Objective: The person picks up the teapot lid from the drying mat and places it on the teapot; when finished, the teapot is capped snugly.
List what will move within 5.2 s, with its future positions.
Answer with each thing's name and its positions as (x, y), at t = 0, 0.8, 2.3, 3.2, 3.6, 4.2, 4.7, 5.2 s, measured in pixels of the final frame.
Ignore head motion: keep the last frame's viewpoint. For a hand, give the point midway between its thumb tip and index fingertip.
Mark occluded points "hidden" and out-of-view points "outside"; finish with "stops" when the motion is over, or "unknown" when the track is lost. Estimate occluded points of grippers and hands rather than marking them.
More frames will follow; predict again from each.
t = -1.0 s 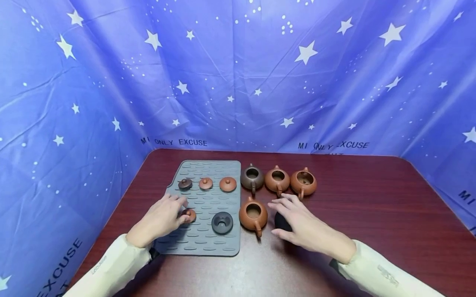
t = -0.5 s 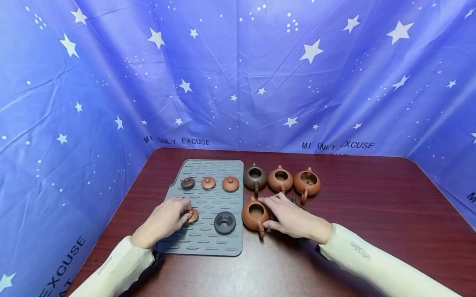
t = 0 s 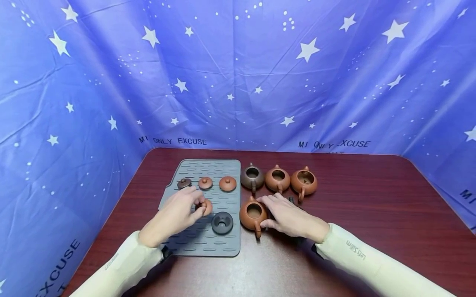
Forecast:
orange clay teapot lid: (205, 207) (252, 207) stops
black teapot lid: (222, 223) (222, 223) (222, 223) (222, 223) (222, 223) (249, 207) (293, 214) (296, 214)
left hand: (206, 208) (251, 208) (233, 210) (224, 222) (224, 223) (249, 208) (294, 213) (299, 214)
right hand: (262, 214) (262, 215) (286, 204) (304, 218) stops

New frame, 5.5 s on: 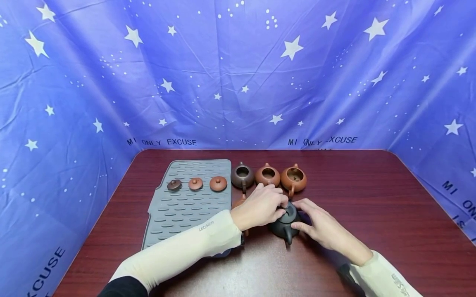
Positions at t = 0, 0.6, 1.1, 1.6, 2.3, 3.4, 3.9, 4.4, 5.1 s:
dark brown teapot lid: (174, 185) (174, 185) (174, 185) (174, 184) (173, 184) (179, 178) (226, 170) (243, 171) (243, 172)
left hand: (288, 213) (288, 213) (257, 187) (194, 171) (178, 180) (180, 177) (229, 169) (246, 168) (242, 167)
right hand: (294, 217) (294, 216) (288, 196) (265, 180) (252, 172) stops

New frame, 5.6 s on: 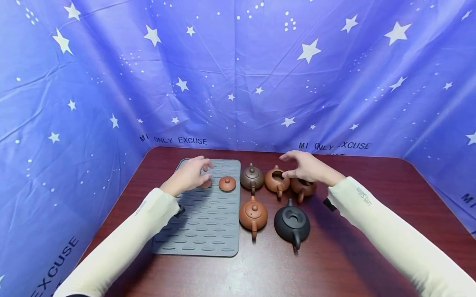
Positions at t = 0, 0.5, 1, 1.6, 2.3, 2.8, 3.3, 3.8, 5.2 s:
orange clay teapot lid: (205, 182) (205, 182) (206, 182) (209, 177) (258, 172) (276, 173) stops
left hand: (216, 173) (212, 181) (209, 181) (212, 176) (259, 170) (279, 173) (285, 173) (282, 173) (231, 183)
right hand: (285, 167) (288, 176) (285, 177) (286, 177) (286, 177) (286, 177) (287, 178) (285, 178) (313, 179)

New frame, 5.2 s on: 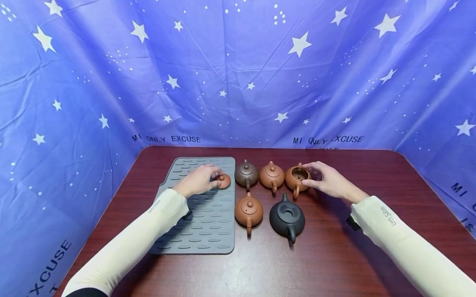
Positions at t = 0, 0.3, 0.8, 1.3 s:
orange clay teapot lid: (222, 181) (223, 180) (223, 177) (267, 167)
left hand: (225, 181) (225, 181) (226, 176) (267, 166)

